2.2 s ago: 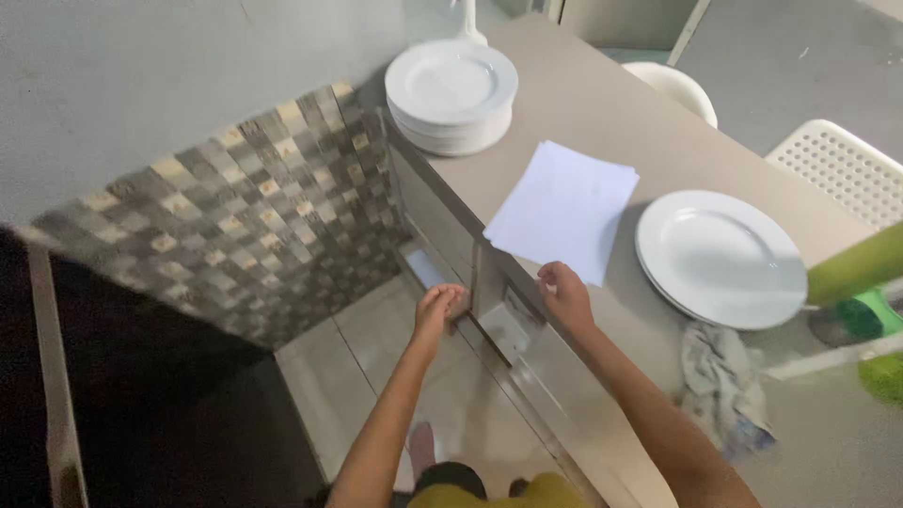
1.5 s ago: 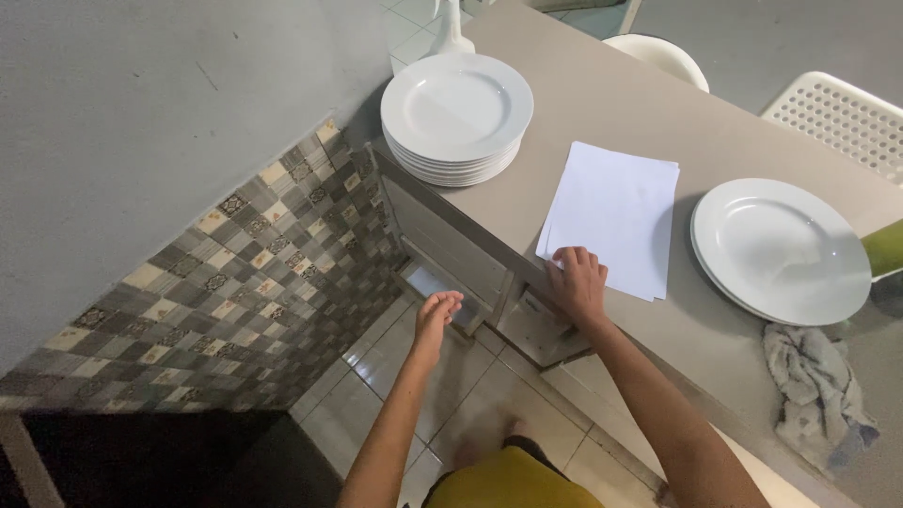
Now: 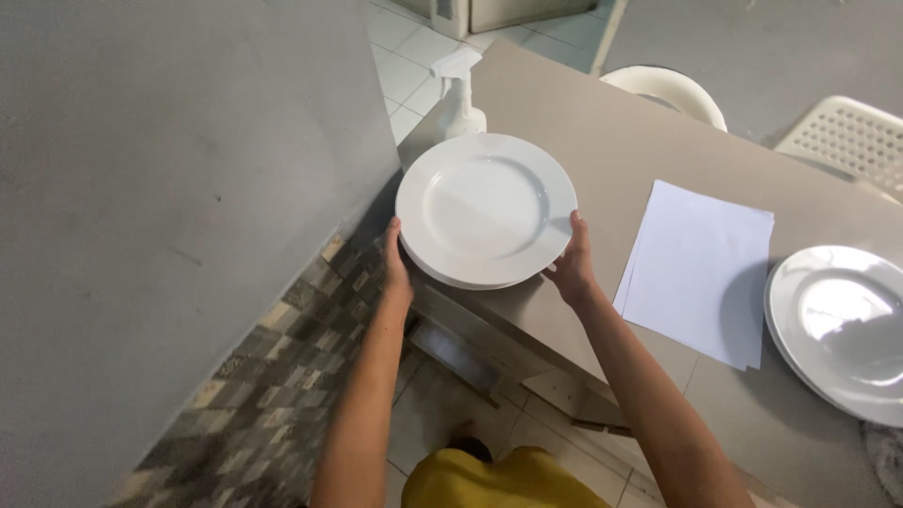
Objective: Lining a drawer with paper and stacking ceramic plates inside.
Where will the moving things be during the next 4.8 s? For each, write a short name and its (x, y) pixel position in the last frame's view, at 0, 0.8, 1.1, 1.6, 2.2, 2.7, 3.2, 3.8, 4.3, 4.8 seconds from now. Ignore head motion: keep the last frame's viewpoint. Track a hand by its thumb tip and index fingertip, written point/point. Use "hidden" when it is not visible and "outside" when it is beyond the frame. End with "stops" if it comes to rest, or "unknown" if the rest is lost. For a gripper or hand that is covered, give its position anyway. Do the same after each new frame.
tall stack of white plates: (485, 210) (495, 203) (510, 198) (535, 188) (542, 180) (549, 185) stops
left hand: (396, 210)/(398, 212) (405, 198)/(402, 203) (426, 206)/(416, 216) (464, 200)/(445, 211) (478, 203)/(455, 210) (448, 326)/(450, 322) (453, 347)/(457, 349) (448, 303)/(458, 318) (459, 311)/(457, 316) (474, 315)/(453, 319)
right hand: (578, 206)/(558, 211) (584, 191)/(566, 187) (597, 175)/(575, 174) (630, 168)/(605, 172) (633, 204)/(611, 215) (587, 296)/(575, 295) (522, 353)/(511, 366) (509, 349)/(502, 361) stops

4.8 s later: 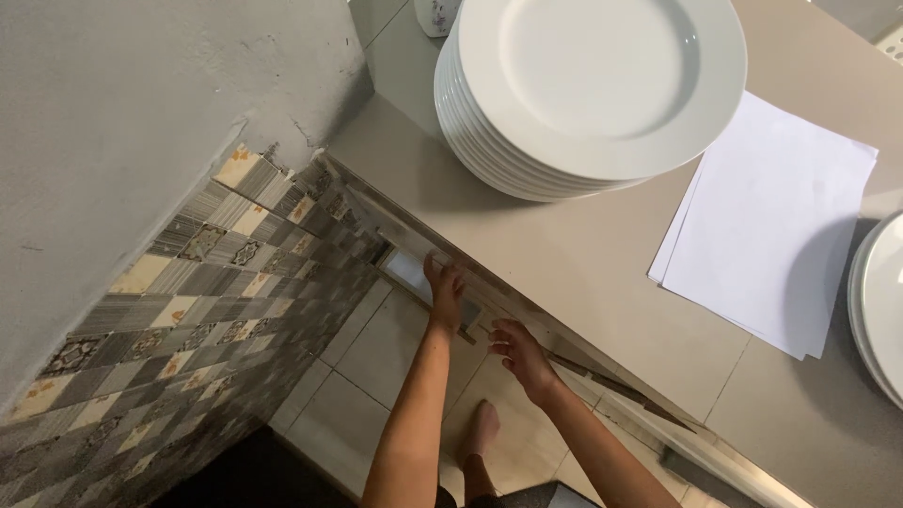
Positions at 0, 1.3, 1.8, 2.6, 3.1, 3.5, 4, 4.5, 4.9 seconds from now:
wooden drawer: (437, 265) (432, 280) (425, 295) (415, 321) (406, 327) (405, 331) (401, 339) stops
stained white paper sheets: hidden (409, 333) (409, 333) (409, 333) (409, 333) (409, 333) (409, 333) (386, 357) (372, 362)
left hand: (459, 261)/(430, 259) (421, 308)/(377, 300) (403, 334)/(370, 329) (379, 382)/(350, 374) (360, 410)/(330, 396) (361, 413)/(331, 396) (365, 411)/(332, 391) (366, 385)/(357, 366) (348, 380)/(345, 362)
right hand: (500, 320)/(492, 323) (462, 357)/(457, 340) (436, 391)/(438, 370) (488, 405)/(481, 400) (477, 421)/(466, 414) (467, 427)/(459, 419) (483, 352)/(475, 331) (466, 333)/(471, 304) (438, 335)/(438, 327)

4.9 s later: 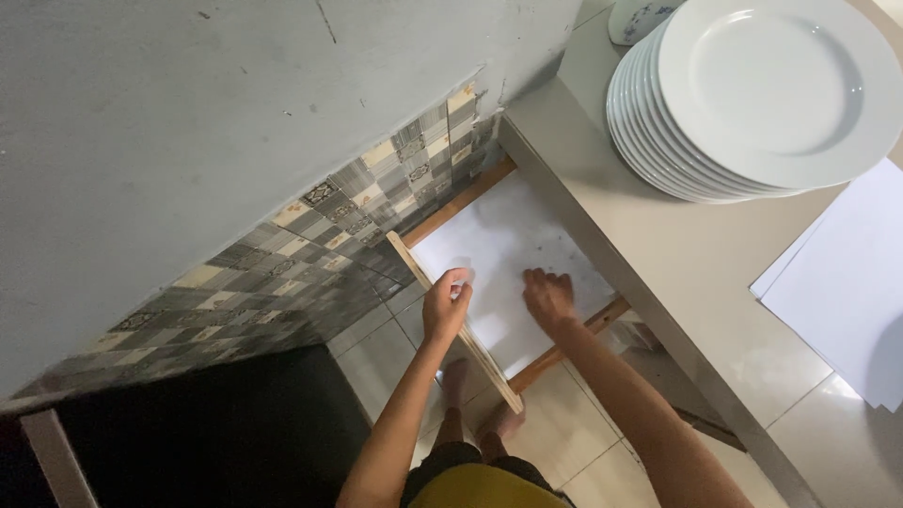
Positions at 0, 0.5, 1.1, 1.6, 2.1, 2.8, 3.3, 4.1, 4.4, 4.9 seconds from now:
stained white paper sheets: (505, 268) (494, 278) (492, 283) (491, 279) (541, 284) outside (827, 313) (784, 318) stops
grey cleaning cloth: hidden hidden hidden hidden outside outside outside outside outside (792, 407)
left hand: (468, 286)/(466, 273) (464, 287)/(462, 273) (463, 285)/(463, 271) (461, 283)/(462, 270) (467, 283)/(464, 262) (682, 311)/(671, 272) (711, 336)/(709, 308) (790, 401)/(799, 398) (771, 392)/(776, 383) (677, 334)/(680, 333)
right hand: (530, 289)/(532, 282) (482, 321)/(489, 315) (551, 286)/(573, 271) (531, 274)/(542, 269) (570, 297)/(578, 270) outside (874, 384)/(873, 391) outside outside outside

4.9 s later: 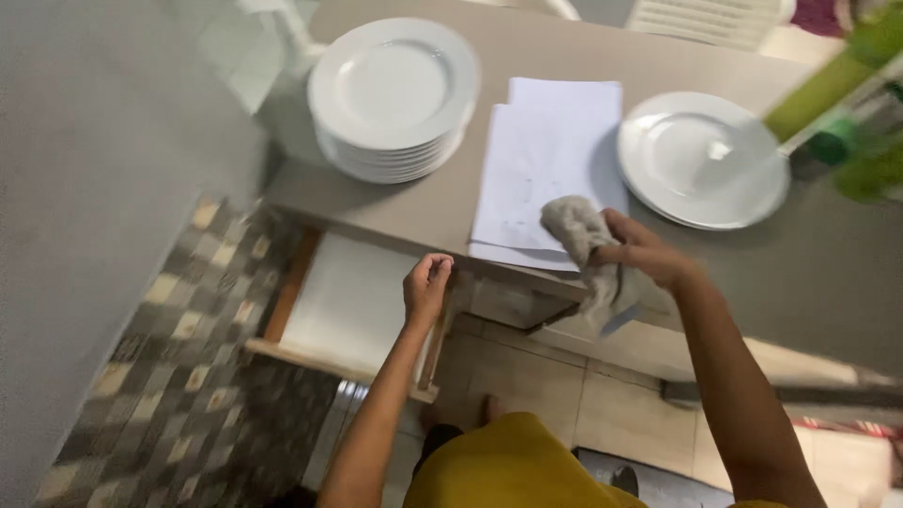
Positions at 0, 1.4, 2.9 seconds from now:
wooden drawer: (360, 310) (378, 311) (377, 304)
grey cleaning cloth: (590, 257) (400, 274) (349, 311)
left hand: (447, 263)/(451, 261) (265, 344)/(242, 349) (264, 343)/(244, 347)
right hand: (591, 257)/(587, 236) (346, 266)/(351, 242) (300, 321)/(269, 318)

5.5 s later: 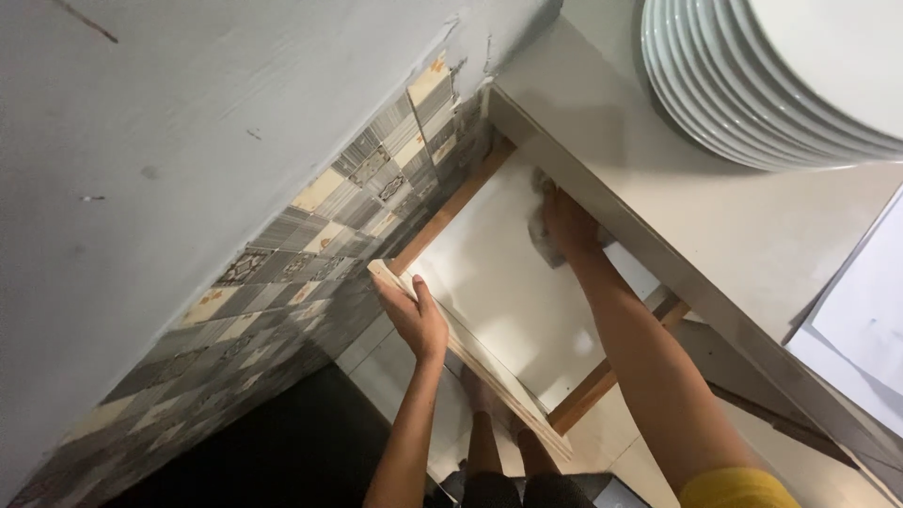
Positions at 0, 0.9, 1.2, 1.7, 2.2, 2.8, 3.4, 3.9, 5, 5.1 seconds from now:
grey cleaning cloth: (556, 226) (474, 270) (533, 268) (579, 277) (507, 339) (482, 315) (456, 288) (510, 345) (557, 249) (514, 276)
right hand: (553, 181)/(549, 206) (452, 296)/(439, 272) (528, 277)/(509, 255) (565, 311)/(559, 279) (539, 363)/(514, 306) (492, 349)/(466, 324) (450, 302)/(437, 287) (542, 379)/(524, 374) (547, 252)/(565, 229) (509, 276)/(517, 244)

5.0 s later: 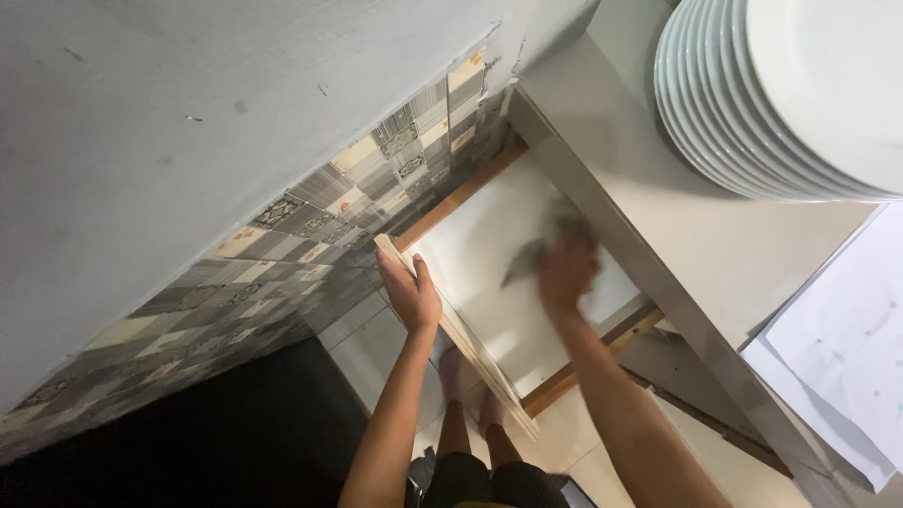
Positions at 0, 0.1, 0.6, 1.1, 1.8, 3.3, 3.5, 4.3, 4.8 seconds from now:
stained white paper sheets: (840, 353) (840, 353) (840, 353) (840, 353) (840, 353) outside (884, 333) (869, 359) (842, 356)
grey cleaning cloth: (553, 251) (511, 270) (573, 268) (488, 273) (811, 385) outside stops
left hand: (417, 258)/(380, 250) (416, 259)/(379, 250) (414, 258)/(378, 250) (418, 259)/(380, 249) (517, 285)/(518, 273) (868, 369)/(839, 349) (857, 374)/(830, 351) (837, 412)/(792, 366) (809, 387)/(766, 340)
right hand: (544, 252)/(563, 233) (506, 269)/(518, 239) (577, 246)/(600, 257) (483, 311)/(484, 277) (769, 351)/(798, 293) outside outside outside outside

